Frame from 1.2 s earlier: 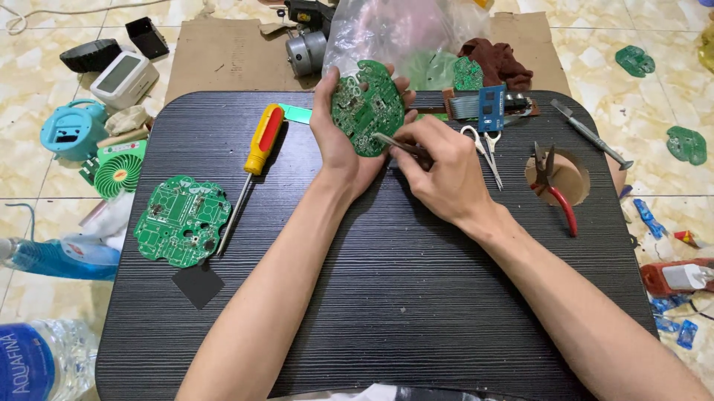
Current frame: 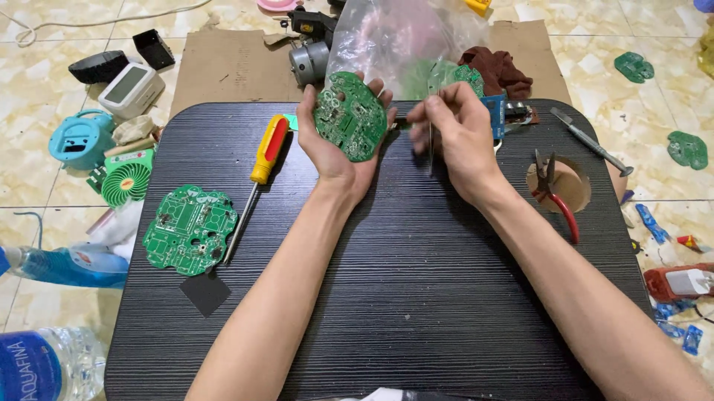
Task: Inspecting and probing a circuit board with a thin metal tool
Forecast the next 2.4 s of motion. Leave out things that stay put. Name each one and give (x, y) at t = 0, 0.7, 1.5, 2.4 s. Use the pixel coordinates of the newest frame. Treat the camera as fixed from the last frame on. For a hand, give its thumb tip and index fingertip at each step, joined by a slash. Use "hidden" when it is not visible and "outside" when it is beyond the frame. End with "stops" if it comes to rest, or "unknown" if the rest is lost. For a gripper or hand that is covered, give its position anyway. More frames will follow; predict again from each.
green circuit board: (350, 116) (365, 115) (370, 120) (367, 122)
thin metal tweezers: (431, 139) (407, 152) (409, 171) (403, 171)
left hand: (309, 91)/(359, 75) (323, 90)/(387, 80) (334, 92)/(383, 76) (341, 96)/(384, 80)
right hand: (429, 98)/(434, 106) (398, 155)/(407, 158) (396, 159)/(411, 168) (387, 161)/(407, 166)

